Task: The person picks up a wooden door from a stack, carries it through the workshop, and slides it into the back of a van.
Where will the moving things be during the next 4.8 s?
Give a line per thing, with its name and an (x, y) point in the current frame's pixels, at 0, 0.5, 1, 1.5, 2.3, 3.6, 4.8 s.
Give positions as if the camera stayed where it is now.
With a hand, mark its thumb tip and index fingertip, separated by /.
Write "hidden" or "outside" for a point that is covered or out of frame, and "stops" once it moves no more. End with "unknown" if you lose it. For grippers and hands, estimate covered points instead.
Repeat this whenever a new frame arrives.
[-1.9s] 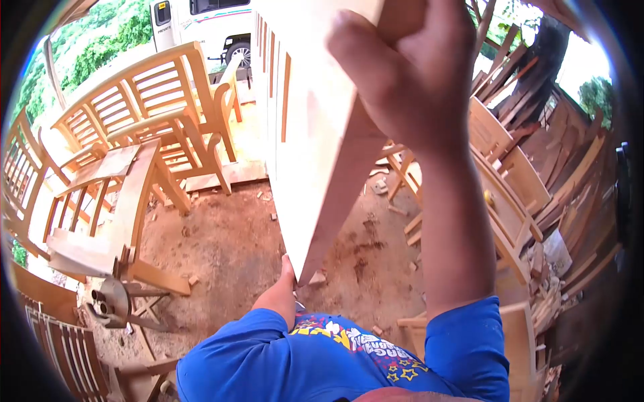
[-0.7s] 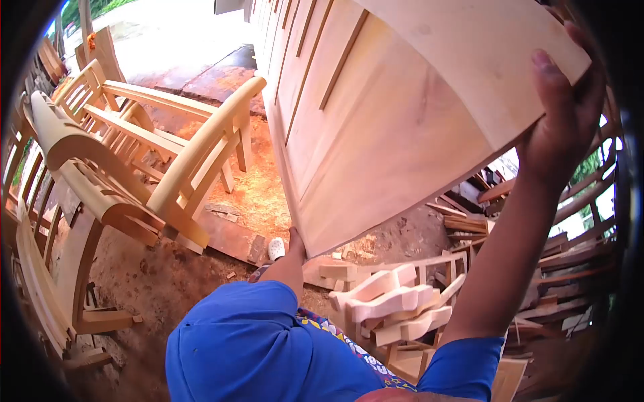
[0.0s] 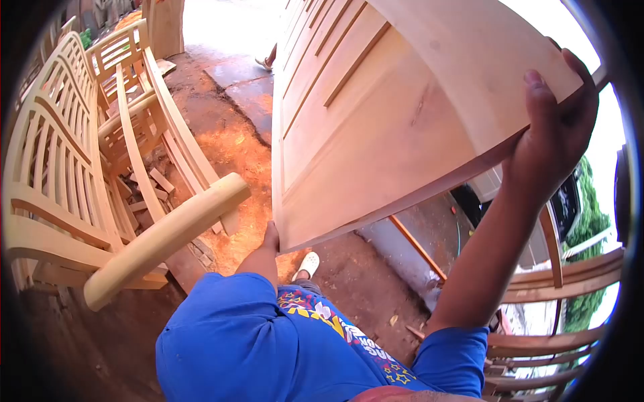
light wooden paneled door: (352, 75) (332, 18) outside outside outside outside outside
left hand: (274, 218)/(287, 218) (292, 151)/(301, 153) (256, 93)/(265, 97) (245, 58)/(252, 60) (234, 17)/(238, 20) outside outside
right hand: (530, 74)/(560, 50) outside outside outside outside outside outside

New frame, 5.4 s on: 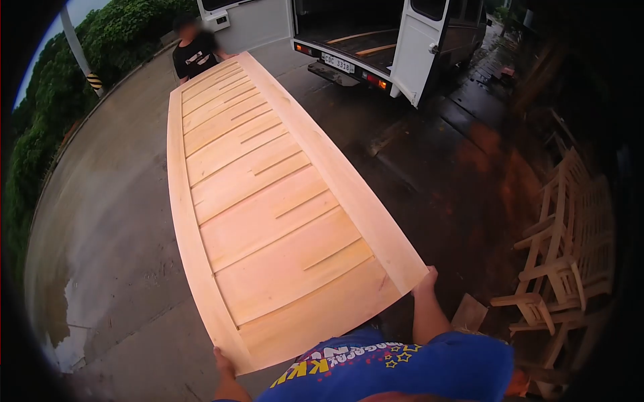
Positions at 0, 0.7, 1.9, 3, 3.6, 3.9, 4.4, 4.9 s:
light wooden paneled door: (257, 176) (266, 177) (272, 170) (251, 207) (254, 222) (258, 221) (269, 199) (265, 216)
left hand: (215, 346)/(226, 346) (213, 324)/(228, 326) (192, 303)/(202, 311) (196, 305)/(204, 313) (196, 298)/(204, 305) (195, 297)/(203, 304) (191, 301)/(200, 304) (193, 304)/(201, 307)
right hand: (427, 266)/(416, 261) (442, 293)/(430, 283) (418, 311)/(408, 304) (386, 332)/(380, 325) (382, 338)/(379, 336) (383, 336)/(382, 329) (382, 344)/(376, 333) (381, 345)/(376, 334)

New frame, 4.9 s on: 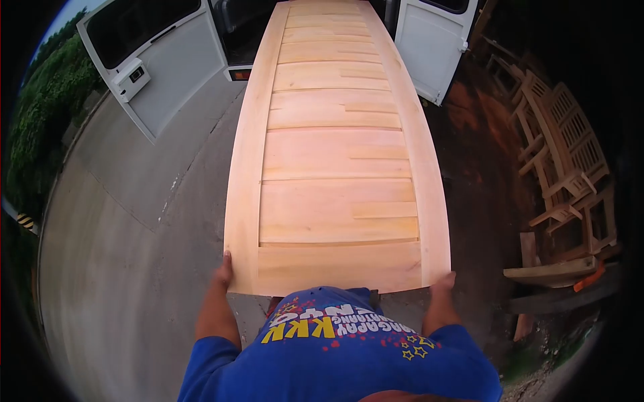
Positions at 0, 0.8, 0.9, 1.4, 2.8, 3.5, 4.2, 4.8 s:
light wooden paneled door: (334, 126) (322, 138) (328, 122) (335, 109) (332, 80) (328, 93) (330, 86) (327, 95)
left hand: (227, 252)/(232, 264) (222, 248)/(226, 257) (226, 233)/(231, 241) (231, 210)/(238, 222) (243, 150)/(240, 165) (254, 130)/(246, 148) (263, 122)/(253, 138) (262, 124)/(255, 141)
right hand: (452, 270)/(442, 262) (409, 272)/(412, 269) (414, 256)/(413, 254) (435, 249)/(426, 245) (422, 187)/(414, 188) (418, 155)/(410, 156) (417, 149)/(412, 151) (414, 145)/(411, 150)

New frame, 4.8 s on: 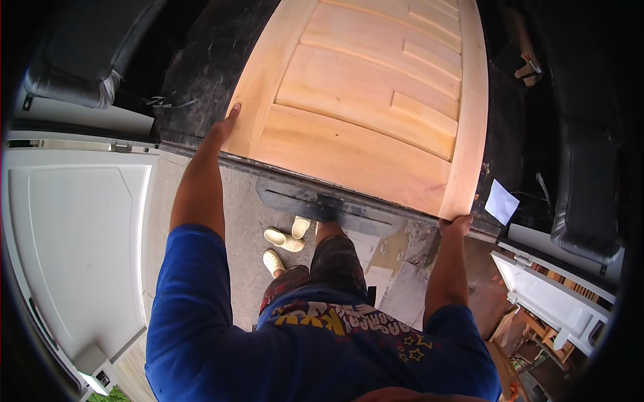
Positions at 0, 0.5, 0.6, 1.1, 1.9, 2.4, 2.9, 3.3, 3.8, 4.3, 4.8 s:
light wooden paneled door: (374, 60) (386, 32) (387, 31) (386, 34) (389, 33) (389, 34) (393, 32) (396, 27) (391, 38) (361, 88) (384, 51)
left hand: (237, 105)/(230, 119) (241, 102)/(232, 117) (242, 101)/(232, 116) (242, 102)/(229, 119) (242, 103)/(232, 119) (240, 104)/(230, 120) (238, 105)/(221, 114) (273, 128)/(260, 115) (274, 130)/(264, 115) (273, 128)/(267, 115) (278, 115)/(273, 101)
right hand: (470, 214)/(463, 207) (466, 210)/(458, 204) (467, 209)/(458, 204) (467, 209)/(456, 204) (468, 201)/(454, 206) (469, 196)/(460, 207) (468, 198)/(460, 207) (469, 197)/(461, 205) (418, 181)/(428, 174) (395, 163)/(405, 160) (401, 149)/(410, 146)

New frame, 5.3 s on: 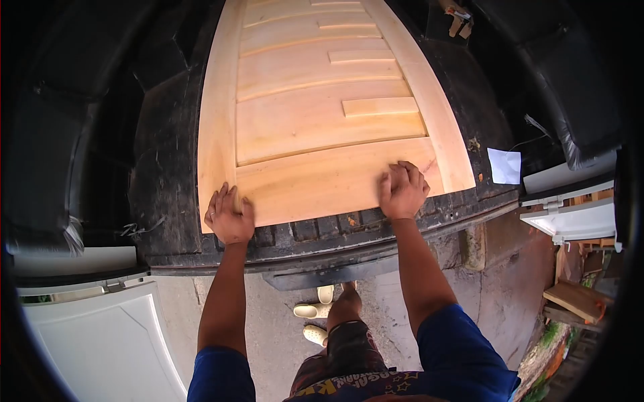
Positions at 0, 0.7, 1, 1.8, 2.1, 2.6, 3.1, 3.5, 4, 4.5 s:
light wooden paneled door: (322, 80) (323, 101) (325, 106) (324, 91) (325, 83) (329, 82) (354, 64) (345, 65) stops
left hand: (244, 201)/(234, 189) (242, 184)/(233, 173) (241, 174)/(233, 162) (241, 168)/(234, 157) (241, 167)/(235, 156) (243, 163)/(232, 150) (444, 185)/(439, 157) (411, 340)/(409, 330) (285, 391)/(281, 387) (398, 396)/(394, 390)
right hand: (387, 178)/(395, 167) (381, 160)/(387, 151) (380, 149)/(386, 141) (380, 142)/(385, 133) (399, 141)/(407, 131) (433, 155)/(461, 140) (469, 242)/(472, 234) (396, 384)/(395, 385) outside outside

